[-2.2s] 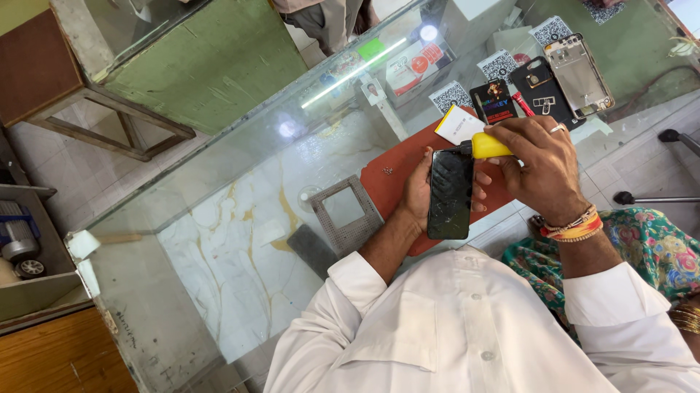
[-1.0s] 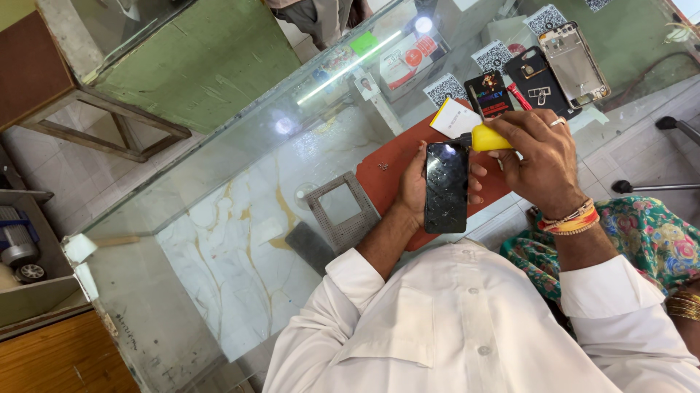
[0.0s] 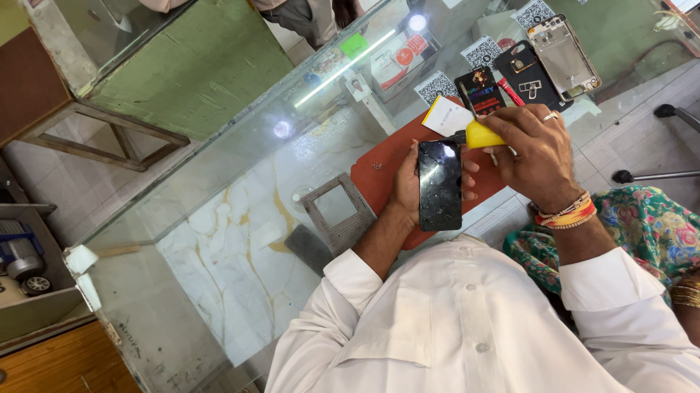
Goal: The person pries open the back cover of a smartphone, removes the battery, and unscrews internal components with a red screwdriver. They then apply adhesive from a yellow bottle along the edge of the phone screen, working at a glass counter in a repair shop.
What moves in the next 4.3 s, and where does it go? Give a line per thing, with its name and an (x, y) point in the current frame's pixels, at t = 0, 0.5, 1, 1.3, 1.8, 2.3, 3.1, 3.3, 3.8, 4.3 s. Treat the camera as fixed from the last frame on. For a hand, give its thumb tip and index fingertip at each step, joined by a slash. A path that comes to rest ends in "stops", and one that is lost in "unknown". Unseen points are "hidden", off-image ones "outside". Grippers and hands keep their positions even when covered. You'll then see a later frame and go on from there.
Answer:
cracked black phone screen: (440, 186) (439, 185) (438, 186) (439, 186) (438, 188) (436, 186) (435, 186) (438, 187) (437, 186) (424, 177)
yellow adhesive bottle: (483, 133) (483, 132) (492, 133) (492, 135) (493, 137) (501, 136) (502, 135) (507, 137) (510, 138) (479, 161)
left hand: (410, 137)/(467, 145) (410, 137)/(466, 143) (409, 138)/(468, 145) (410, 138)/(468, 145) (409, 138)/(467, 146) (407, 138)/(466, 145) (405, 137)/(465, 145) (408, 139)/(469, 147) (404, 140)/(464, 144) (383, 149)/(432, 133)
right hand: (493, 149)/(481, 119) (491, 147)/(482, 120) (498, 145)/(492, 121) (495, 147)/(492, 123) (499, 148)/(494, 125) (505, 146)/(501, 122) (507, 145)/(503, 122) (512, 148)/(507, 127) (515, 149)/(512, 127) (472, 171)/(485, 142)

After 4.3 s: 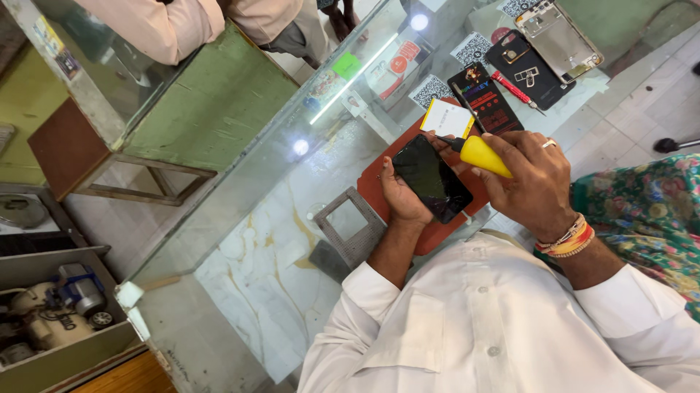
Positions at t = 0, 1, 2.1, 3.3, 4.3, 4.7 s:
yellow adhesive bottle: (482, 156) (471, 164) (474, 172) (487, 190) (498, 205) (502, 209)
right hand: (476, 167)/(485, 136) (462, 175)/(474, 146) (469, 181)/(476, 153) (482, 199)/(490, 171) (493, 213)/(501, 188) (497, 218)/(503, 194)

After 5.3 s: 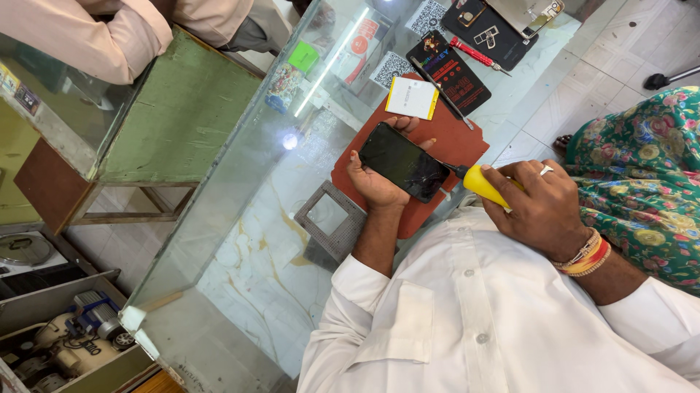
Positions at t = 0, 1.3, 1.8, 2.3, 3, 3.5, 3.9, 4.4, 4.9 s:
cracked black phone screen: (404, 163) (389, 159) (381, 156) (379, 153) stops
yellow adhesive bottle: (485, 186) (481, 184) (468, 181) (460, 186) (453, 195) (449, 201) (447, 206) (448, 209) (445, 215)
left hand: (352, 151)/(394, 118) (331, 161)/(367, 122) (325, 163)/(354, 124) (324, 164)/(349, 123) stops
right hand: (482, 196)/(483, 171) (477, 193)/(484, 166) (462, 191)/(473, 162) (453, 196)/(465, 166) (447, 206)/(459, 177) (440, 212)/(457, 185) (440, 216)/(455, 189) (439, 219)/(454, 191) (439, 223)/(451, 194)

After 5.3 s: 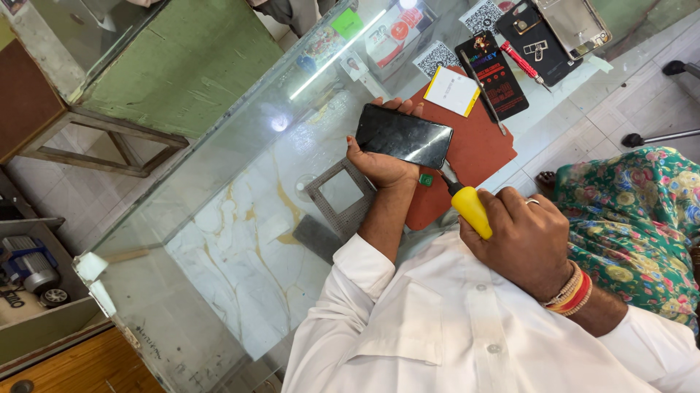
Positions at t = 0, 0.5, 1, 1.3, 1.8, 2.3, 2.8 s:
cracked black phone screen: (404, 136) (407, 136) (408, 141) (403, 140) (353, 174) (363, 266) (376, 279)
yellow adhesive bottle: (470, 210) (471, 208) (565, 181) (618, 165) (554, 118) hidden hidden
left hand: (348, 134)/(380, 99) (350, 133)/(383, 97) (350, 133)/(387, 98) (341, 128)/(380, 93) (288, 189)/(312, 138) (315, 315)/(314, 258) (327, 330)/(331, 266)
right hand: (463, 218)/(482, 191) (462, 216)/(478, 187) (555, 194)/(571, 166) (603, 170)/(637, 149) (529, 116)/(546, 94) (501, 78)/(518, 67) (525, 82)/(540, 74)

